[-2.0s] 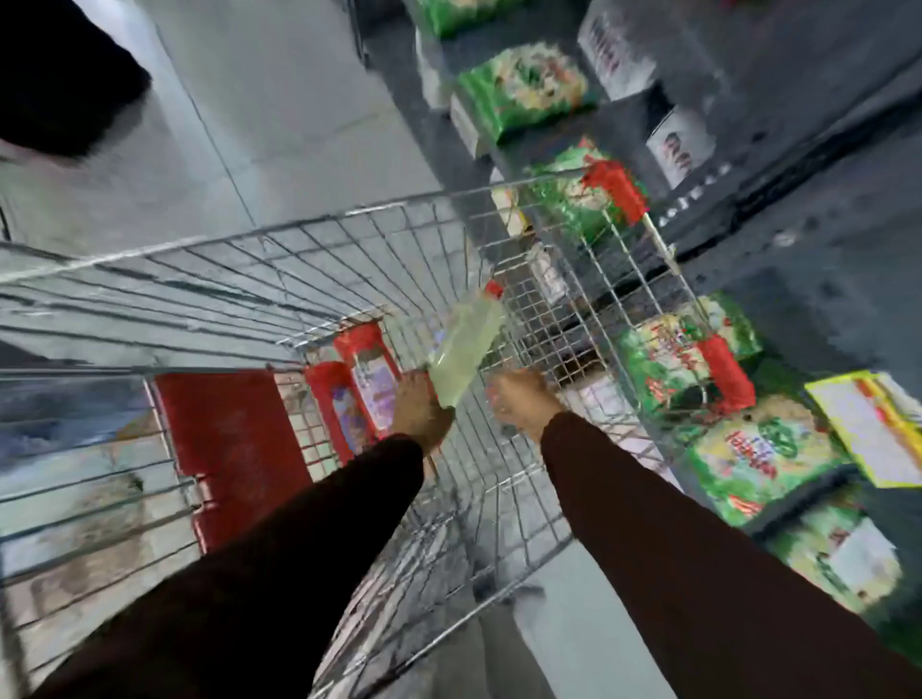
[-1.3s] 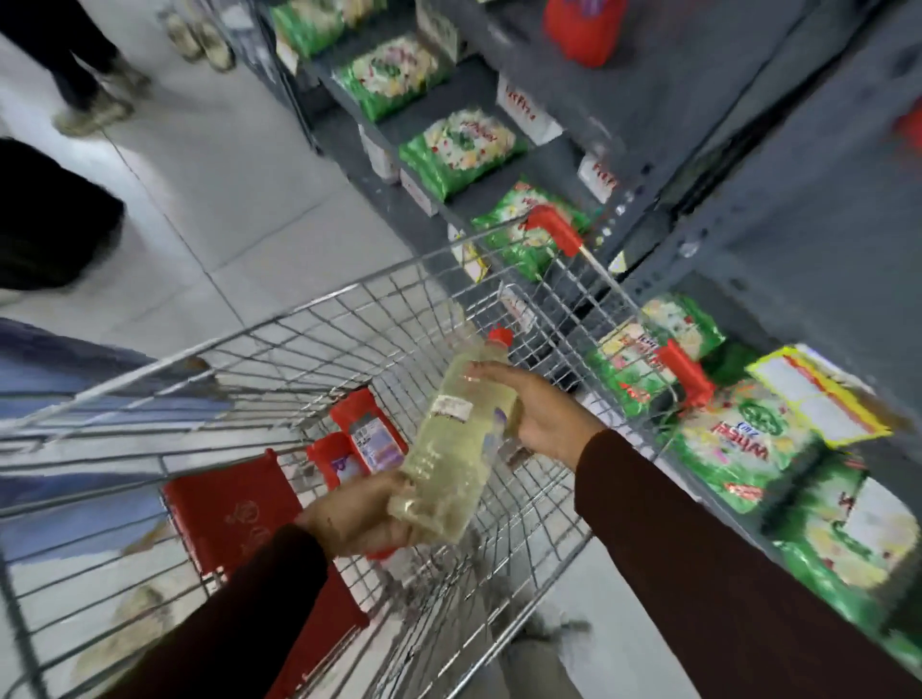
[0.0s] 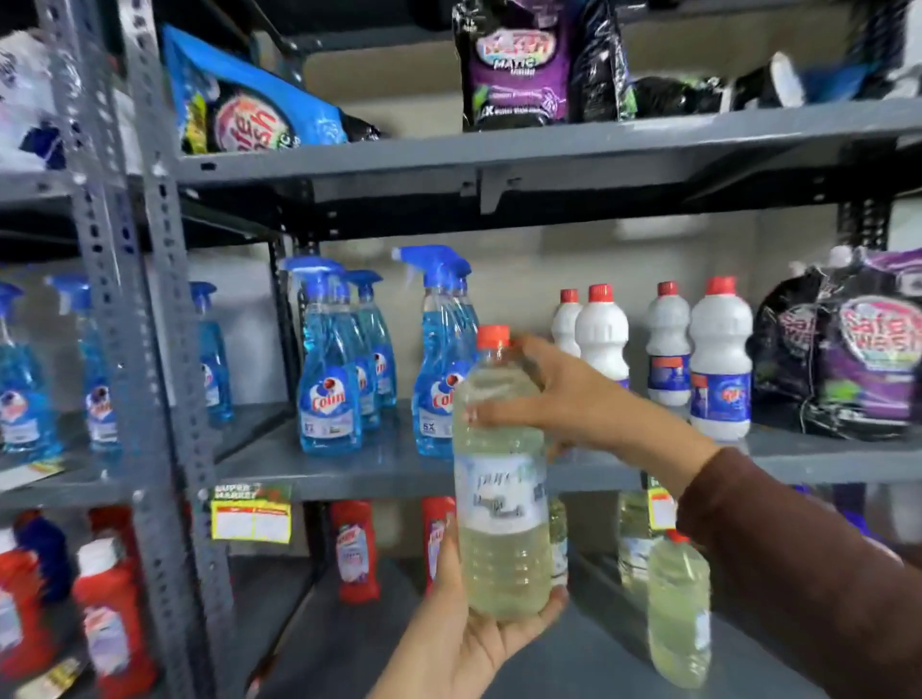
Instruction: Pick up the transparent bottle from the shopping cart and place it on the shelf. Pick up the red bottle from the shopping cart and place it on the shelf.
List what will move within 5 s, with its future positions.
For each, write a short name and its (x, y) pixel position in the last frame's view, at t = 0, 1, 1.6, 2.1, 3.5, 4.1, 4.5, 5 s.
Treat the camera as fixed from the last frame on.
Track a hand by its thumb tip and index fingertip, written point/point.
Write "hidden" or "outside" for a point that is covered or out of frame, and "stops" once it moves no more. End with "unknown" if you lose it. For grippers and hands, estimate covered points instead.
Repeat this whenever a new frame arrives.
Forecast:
transparent bottle of pale yellow liquid with red cap: (500, 478) (543, 582) (523, 573) stops
red Harpic bottle with white cap: outside outside outside outside outside (286, 641) (447, 398) (443, 495)
left hand: (471, 515)/(537, 534) (510, 594)/(537, 611) outside outside outside (263, 631)/(323, 650) (412, 380)/(491, 423) (420, 480)/(448, 489)
right hand: (466, 418)/(487, 371) (534, 599)/(537, 550) outside outside outside (283, 508)/(274, 459) (447, 273)/(434, 221) (447, 437)/(444, 361)

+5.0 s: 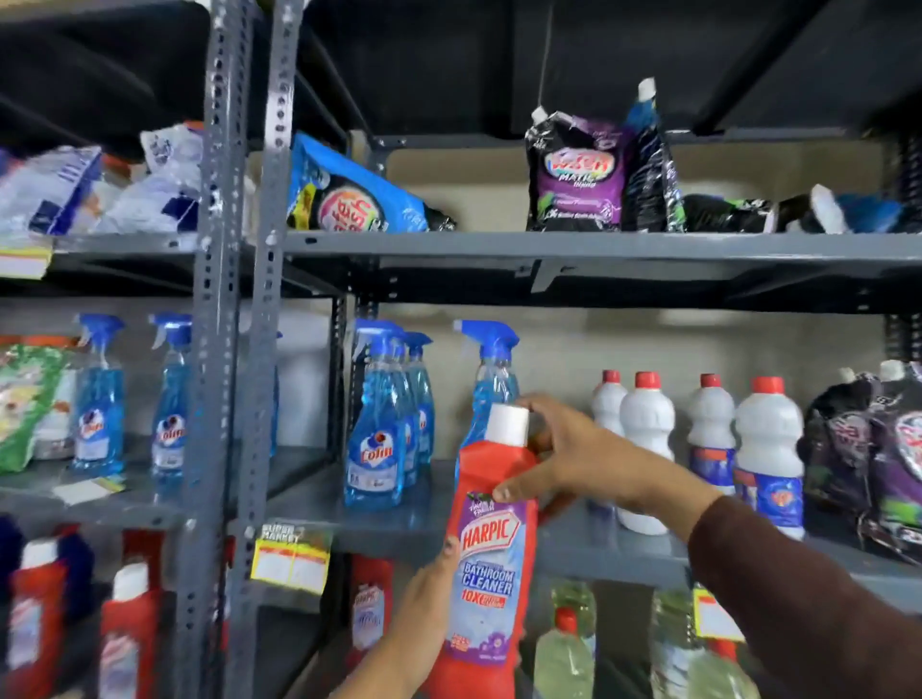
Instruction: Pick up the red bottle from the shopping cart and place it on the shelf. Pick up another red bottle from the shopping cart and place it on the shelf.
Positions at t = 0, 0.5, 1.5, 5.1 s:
red Harpic bottle with white cap: (488, 562) outside (436, 677) (436, 677)
left hand: (467, 543)/(490, 556) outside outside unknown
right hand: (503, 504)/(502, 429) outside/(421, 617) outside/(469, 663) unknown

